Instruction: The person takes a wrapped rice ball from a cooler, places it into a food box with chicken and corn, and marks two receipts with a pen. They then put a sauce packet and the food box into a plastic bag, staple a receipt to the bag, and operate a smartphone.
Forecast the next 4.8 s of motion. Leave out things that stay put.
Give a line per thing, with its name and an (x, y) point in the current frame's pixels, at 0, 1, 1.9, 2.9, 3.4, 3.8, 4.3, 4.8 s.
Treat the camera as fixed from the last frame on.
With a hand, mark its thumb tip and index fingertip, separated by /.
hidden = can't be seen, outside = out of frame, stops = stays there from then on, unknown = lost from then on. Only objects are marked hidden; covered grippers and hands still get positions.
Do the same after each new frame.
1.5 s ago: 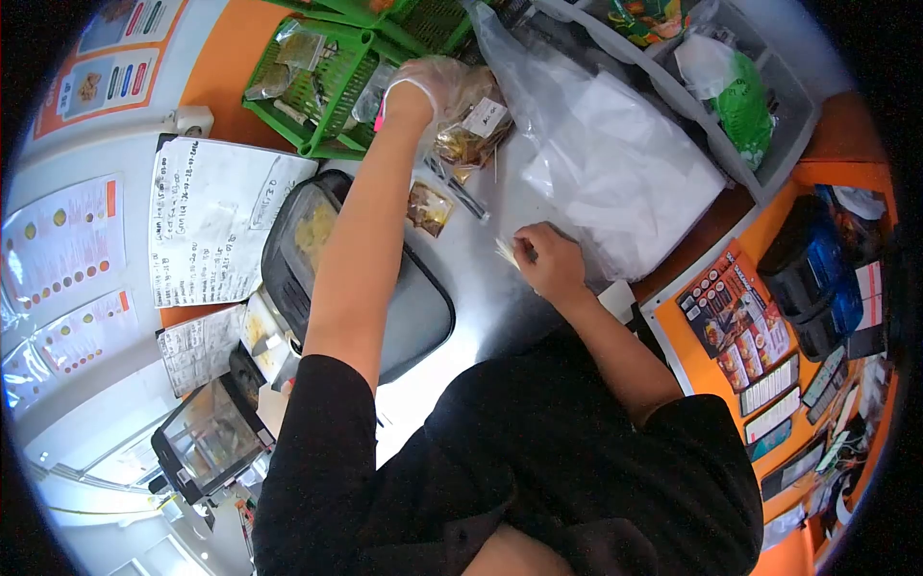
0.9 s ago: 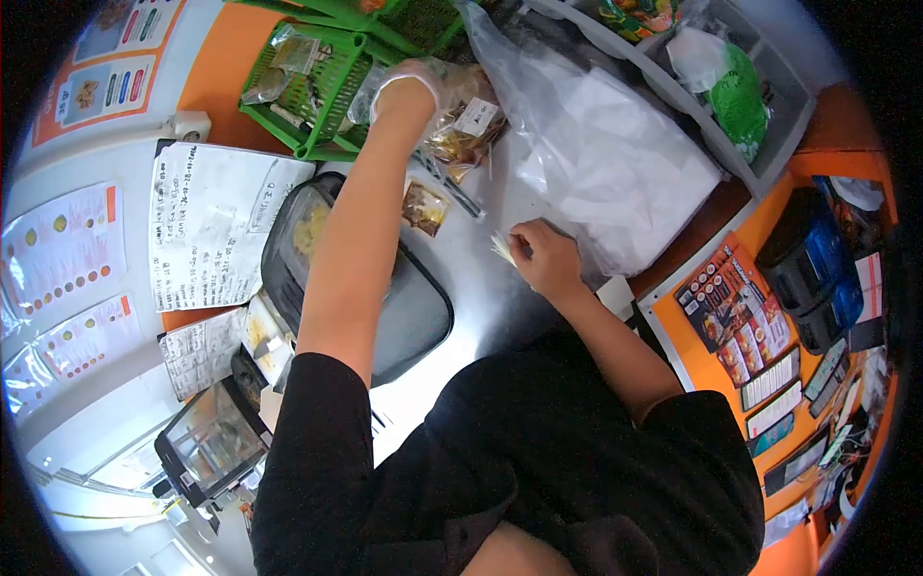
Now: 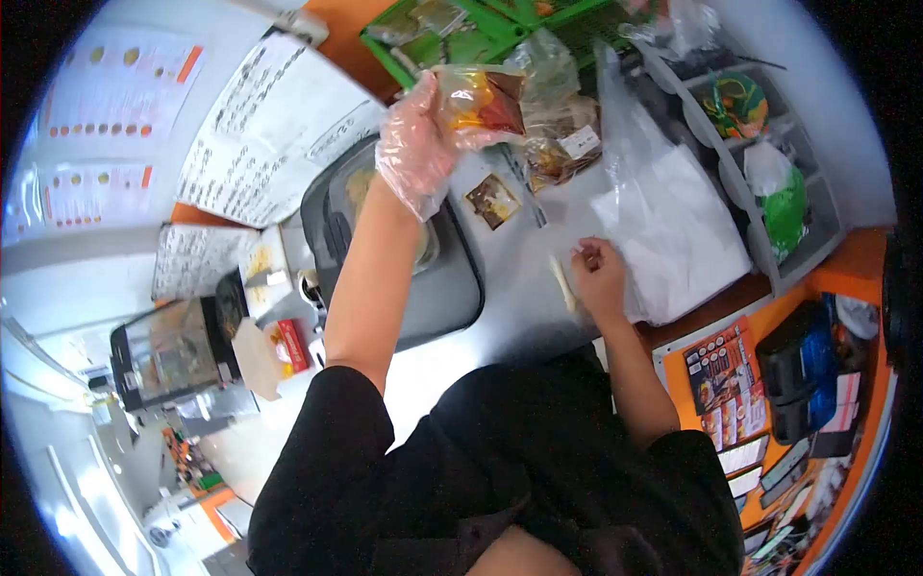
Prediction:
orange chili oil packet: (483, 104) (269, 398) (264, 347) stops
clear disposable glove: (415, 151) (275, 420) (246, 348) (258, 420) (310, 415) (363, 436) (340, 429) (257, 327)
left hand: (422, 75)/(461, 71) (272, 405)/(259, 398) (247, 347)/(247, 343) (240, 404)/(237, 407) (306, 399)/(295, 391) (385, 425)/(381, 406) (324, 455)/(329, 441) (234, 399)/(237, 389)
right hand: (572, 255)/(579, 246) (399, 337)/(395, 318) (347, 374)/(341, 357) (341, 405)/(342, 401) (335, 456)/(338, 438) (386, 443)/(388, 443) (401, 381)/(402, 383) (269, 321)/(268, 309)

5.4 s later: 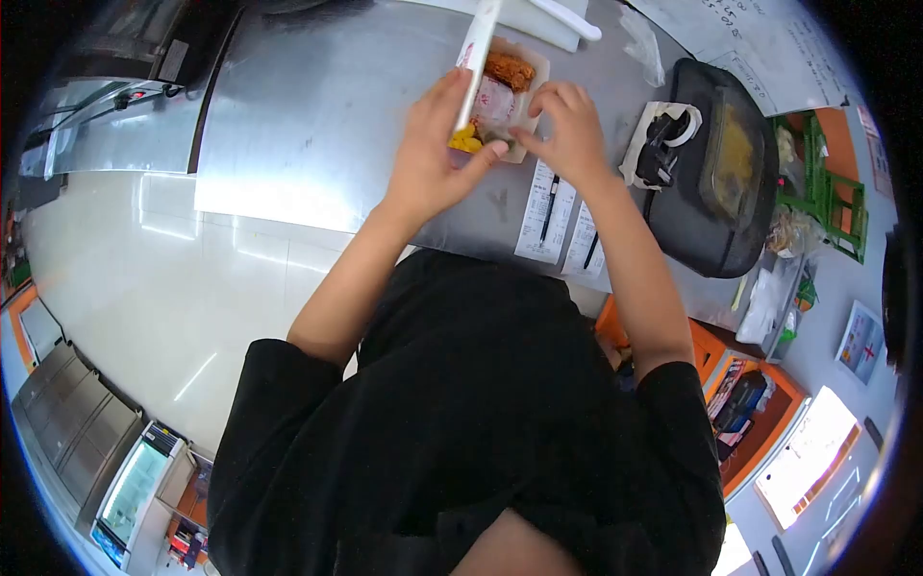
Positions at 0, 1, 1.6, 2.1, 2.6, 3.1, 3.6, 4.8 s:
red and white food box: (495, 98) (414, 130) (411, 142) (406, 148) (404, 155) (407, 149) (410, 151) (406, 143)
left hand: (502, 151)/(473, 79) (413, 161)/(335, 138) (384, 159)/(353, 144) (380, 159)/(333, 158) (372, 162)/(343, 168) (368, 168)/(335, 157) (388, 208)/(386, 143) (396, 203)/(412, 172)
right hand: (520, 138)/(533, 113) (472, 121)/(495, 86) (451, 113)/(472, 98) (451, 123)/(471, 122) (443, 137)/(462, 146) (451, 130)/(460, 122) (466, 177)/(442, 129) (476, 170)/(445, 150)

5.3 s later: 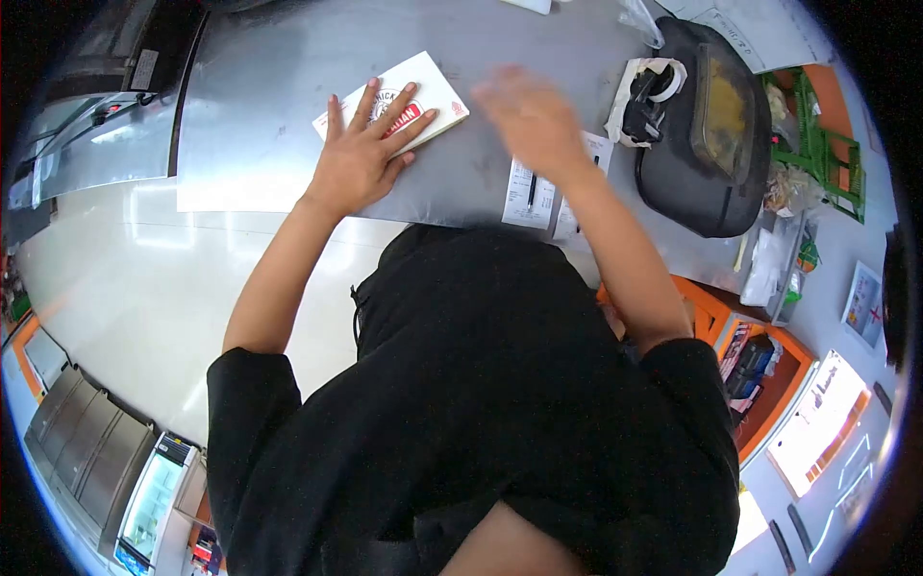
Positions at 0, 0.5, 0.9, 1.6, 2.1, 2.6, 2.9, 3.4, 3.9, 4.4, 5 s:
red and white food box: (394, 111) hidden hidden (401, 88) (398, 91) (420, 83) (432, 82) (478, 78) (481, 106) stops
right hand: (513, 115)/(502, 89) (660, 113)/(663, 117) (664, 135)/(657, 135) (630, 138)/(624, 141) (443, 129)/(447, 131) (455, 118)/(467, 108) (454, 118)/(467, 114) (741, 250)/(749, 254) (802, 272)/(803, 272) (759, 261)/(759, 263) (749, 266)/(750, 265)

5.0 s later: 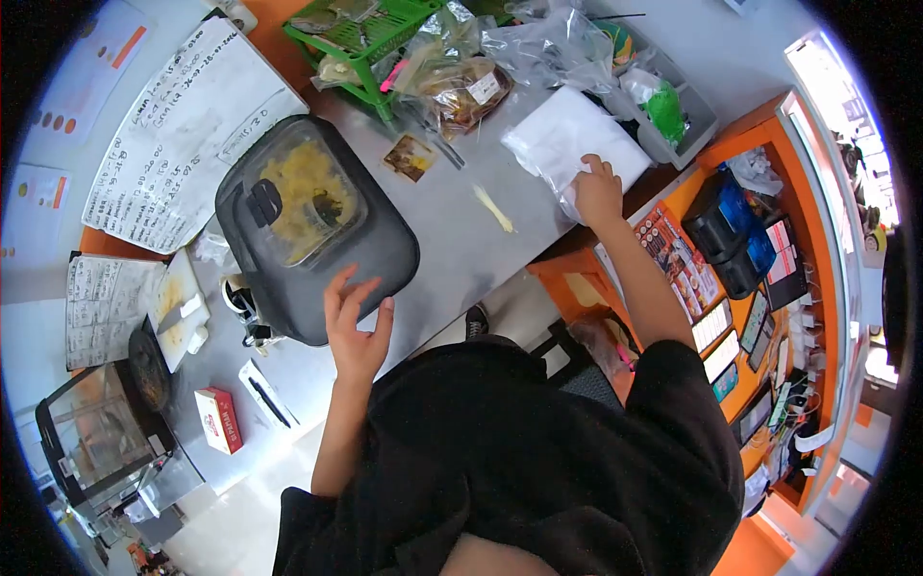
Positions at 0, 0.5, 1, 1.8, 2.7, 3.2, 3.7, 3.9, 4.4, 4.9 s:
small brown sauce packet: (410, 157) (410, 157) (410, 157) (410, 157) (408, 160) (553, 254) outside outside outside outside
clear plastic carrier bag: hidden (577, 150) (582, 127) (431, 325) (366, 417) (346, 443) (389, 442) (417, 455) (473, 458) (477, 455)
left hand: (387, 304)/(376, 284) (393, 309)/(384, 288) (456, 304)/(440, 255) (374, 361)/(375, 349) (358, 446)/(358, 445) (344, 456)/(346, 452) (379, 447)/(380, 443) (412, 455)/(415, 449) (465, 455)/(472, 446) (454, 451)/(467, 442)
right hand: (570, 189)/(576, 181) (576, 161)/(575, 158) (625, 113)/(600, 118) (505, 305)/(499, 264) (441, 161)/(440, 156) (598, 268)/(605, 253) outside outside outside outside

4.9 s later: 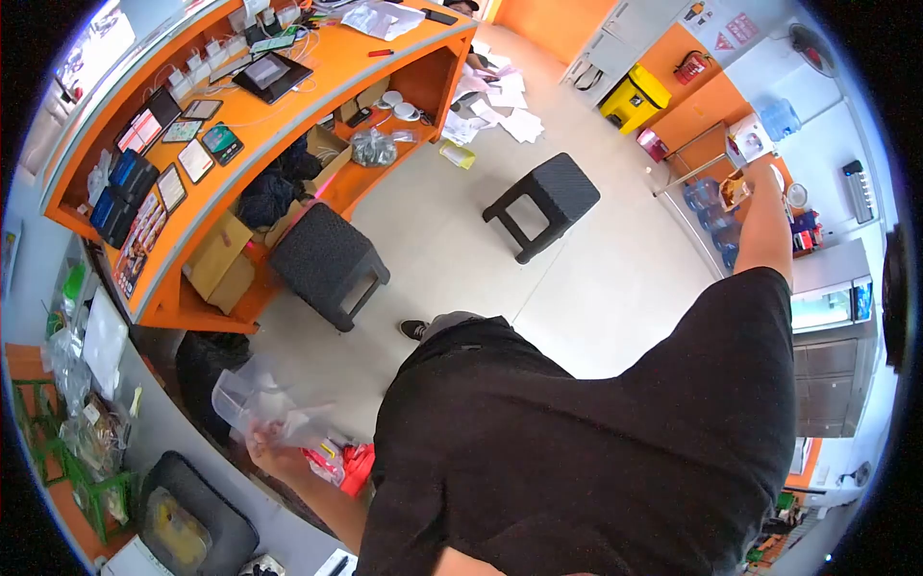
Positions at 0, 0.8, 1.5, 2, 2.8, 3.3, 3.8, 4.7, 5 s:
small brown sauce packet: (733, 190) (391, 390) (134, 487) (130, 506) (130, 506) hidden hidden hidden hidden
clear plastic carrier bag: (267, 408) (312, 507) (322, 554) (234, 540) (286, 562) outside outside (446, 530) (464, 550)
left hand: (255, 438)/(254, 422) (338, 492)/(310, 488) (315, 533)/(315, 552) (234, 540)/(236, 538) outside outside (446, 546)/(455, 555) (484, 507)/(494, 534) (502, 551)/(506, 541)
right hand: (751, 177)/(751, 172) (499, 148)/(504, 140) (127, 477)/(128, 475) (225, 533)/(221, 525) (252, 569)/(256, 553) outside (435, 556)/outside (420, 545)/(416, 549) outside

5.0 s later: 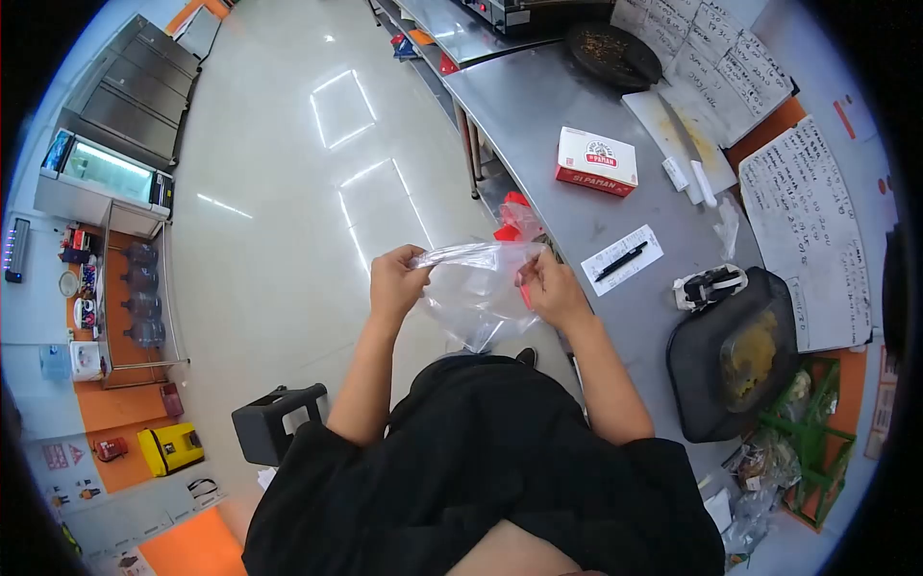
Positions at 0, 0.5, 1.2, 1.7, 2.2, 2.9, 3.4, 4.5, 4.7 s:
clear plastic carrier bag: (476, 291) (497, 302) (501, 299) (518, 283) (524, 317) (521, 312) (521, 318) (502, 300) (500, 295)
left hand: (440, 261)/(431, 262) (455, 267)/(442, 287) (453, 296)/(462, 269) (491, 292)/(482, 225) (500, 261)/(509, 261) (482, 268)/(479, 278) (503, 266)/(492, 288) (446, 288)/(454, 263) (447, 271)/(455, 259)
right hand: (518, 269)/(521, 268) (558, 268)/(546, 278) (548, 294)/(545, 276) (559, 285)/(576, 246) (564, 273)/(568, 262) (578, 272)/(573, 261) (575, 264)/(579, 271) (557, 296)/(552, 283) (553, 281)/(559, 265)

